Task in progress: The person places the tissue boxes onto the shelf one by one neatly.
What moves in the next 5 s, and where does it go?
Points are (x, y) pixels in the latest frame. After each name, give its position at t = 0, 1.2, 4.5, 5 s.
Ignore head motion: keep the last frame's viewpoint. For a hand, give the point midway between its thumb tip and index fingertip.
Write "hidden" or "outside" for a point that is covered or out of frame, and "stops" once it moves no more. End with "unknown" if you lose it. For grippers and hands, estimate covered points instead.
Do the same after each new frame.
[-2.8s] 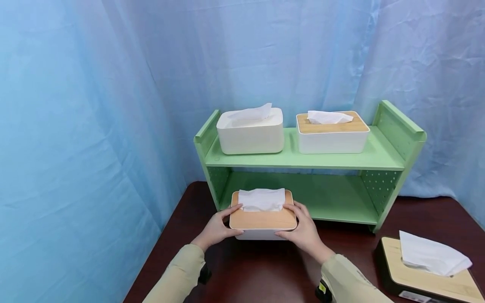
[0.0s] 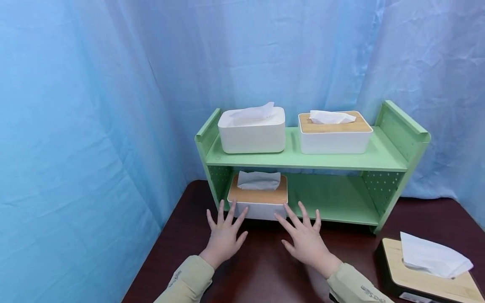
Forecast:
white tissue box with orange-brown wooden lid: (258, 196) (254, 185) stops
black tissue box with bamboo lid: (428, 273) (428, 273) hidden (365, 258)
left hand: (251, 219) (250, 203) (353, 246) (350, 254)
right hand: (282, 226) (276, 208) unknown

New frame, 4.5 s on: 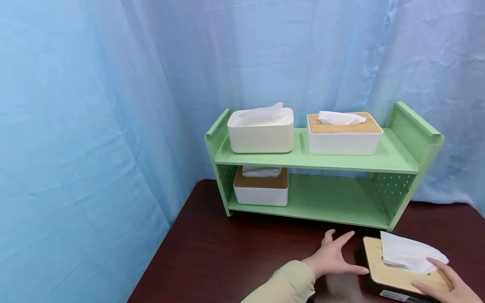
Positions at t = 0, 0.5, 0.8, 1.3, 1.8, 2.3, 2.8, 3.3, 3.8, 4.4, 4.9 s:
black tissue box with bamboo lid: hidden (374, 261) (364, 259) (358, 258) (359, 258) (358, 258) (356, 256) (350, 232) (339, 223) (337, 217) (335, 209)
left hand: (362, 248) (359, 257) (352, 257) (345, 256) (338, 257) (336, 258) (334, 257) (326, 235) (318, 226) (316, 219) (316, 211)

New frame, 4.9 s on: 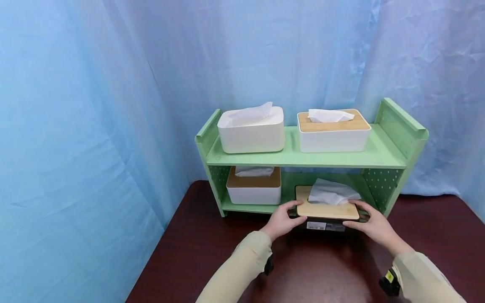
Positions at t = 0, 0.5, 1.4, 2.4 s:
black tissue box with bamboo lid: (327, 206) (327, 204) (327, 205) (328, 194)
left hand: (308, 209) (306, 206) (317, 231) unknown
right hand: (348, 209) (353, 208) (345, 232) (347, 217)

